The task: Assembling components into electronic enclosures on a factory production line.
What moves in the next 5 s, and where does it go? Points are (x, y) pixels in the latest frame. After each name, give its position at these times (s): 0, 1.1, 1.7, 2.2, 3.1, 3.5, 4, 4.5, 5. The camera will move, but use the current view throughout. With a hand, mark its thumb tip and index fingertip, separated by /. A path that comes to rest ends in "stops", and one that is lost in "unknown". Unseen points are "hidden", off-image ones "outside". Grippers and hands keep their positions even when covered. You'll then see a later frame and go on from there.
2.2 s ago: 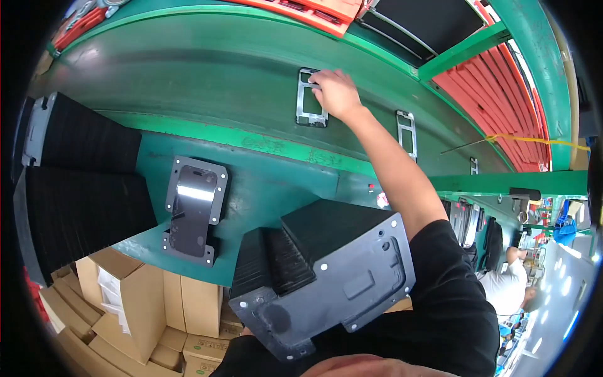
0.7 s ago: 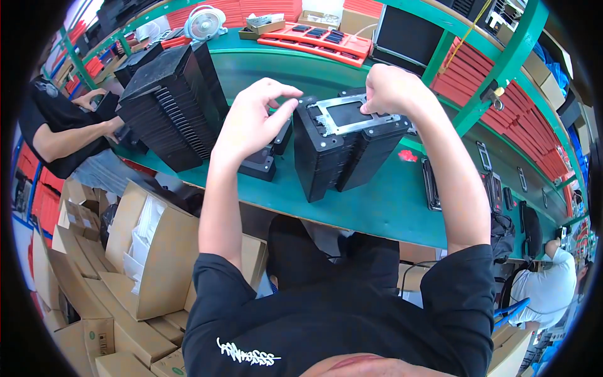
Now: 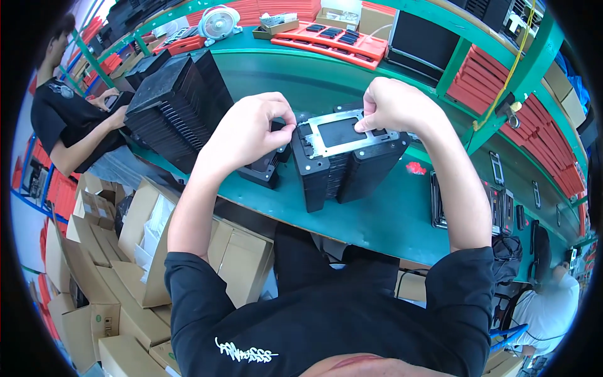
black phone screen panel: (441, 200) (441, 200) (441, 200) (452, 184) (376, 218) (345, 212) (314, 116) (366, 120) (355, 128)
left hand: (289, 131)/(288, 125) (270, 143)/(282, 125) (247, 82)/(247, 74) (241, 225)/(270, 226) (377, 246)/(367, 198) (321, 218)/(355, 197) (320, 133)/(303, 89) (356, 140)/(345, 83) (346, 152)/(336, 92)
right hand: (362, 130)/(377, 119) (368, 114)/(384, 114) (430, 159)/(429, 166) (447, 186)/(453, 182) (397, 198)/(393, 198) (406, 177)/(408, 163) (418, 141)/(406, 125) (397, 115)/(384, 99) (385, 130)/(380, 101)

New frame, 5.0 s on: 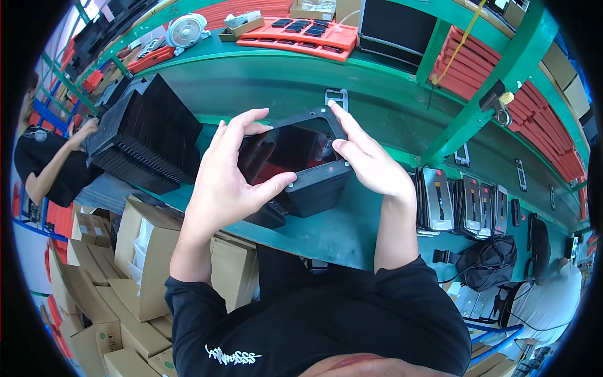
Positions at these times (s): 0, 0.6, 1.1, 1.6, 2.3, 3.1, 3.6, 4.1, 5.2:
silver metal phone frame: (336, 99) (336, 99) (336, 99) (336, 99) (322, 109) (280, 156) stops
black phone screen panel: (289, 151) (287, 155) (277, 158) (220, 141) (227, 162) hidden hidden hidden hidden
black plastic fixture tray: (297, 160) (288, 162) (283, 162) (223, 145) (231, 165) (213, 166) stops
pick tool on yellow elastic cord: (435, 83) (435, 83) (284, 243) (464, 178) (440, 121) stops
left hand: (283, 178)/(264, 111) (246, 188)/(249, 147) (255, 202)/(252, 148) (216, 165)/(207, 151) (239, 194)/(214, 173) (273, 207)/(236, 139) (266, 207)/(244, 153) (267, 208)/(246, 152) (269, 213)/(229, 141)
right hand: (335, 143)/(334, 105) (453, 119)/(454, 113) (290, 252)/(298, 235) (487, 158)/(458, 183) (328, 99)/(332, 92) (303, 143)/(319, 138) (304, 143)/(318, 138) (305, 139)/(317, 135) (304, 146)/(317, 142)

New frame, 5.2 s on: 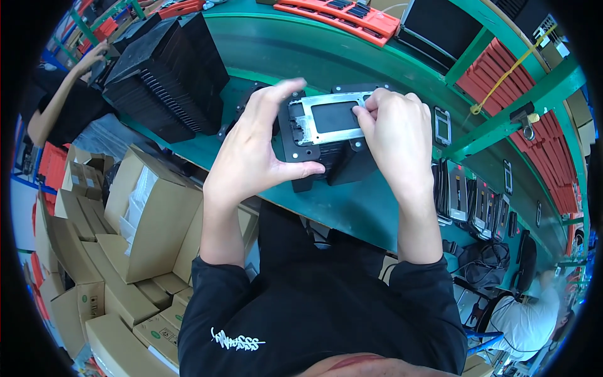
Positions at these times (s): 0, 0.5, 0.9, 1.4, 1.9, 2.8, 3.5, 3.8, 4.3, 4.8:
silver metal phone frame: (336, 117) (345, 114) (355, 117) (355, 117) (355, 117) (355, 117) hidden hidden hidden hidden
black phone screen panel: (456, 191) (456, 191) (456, 188) (391, 225) (367, 208) (363, 115) (372, 110) (362, 113) (360, 115) (356, 115)
pick tool on yellow elastic cord: (476, 109) (476, 109) (476, 109) (476, 109) (476, 109) (476, 109) (476, 109) (476, 109) (476, 109) (442, 178)
left hand: (319, 169)/(298, 84) (287, 152)/(276, 111) (296, 183)/(339, 183) (373, 245)/(374, 204) (352, 222)/(360, 199) (325, 141)/(311, 70) (350, 130)/(352, 63) (341, 134)/(343, 63) (300, 131)/(299, 87) (306, 155)/(312, 101)
right hand: (363, 110)/(376, 109) (388, 136)/(391, 128) (451, 204)/(458, 195) (388, 225)/(389, 213) (410, 151)/(412, 154) (441, 137)/(423, 121) (393, 110)/(387, 84) (385, 117)/(386, 86) (402, 128)/(405, 98) (449, 152)/(424, 158)

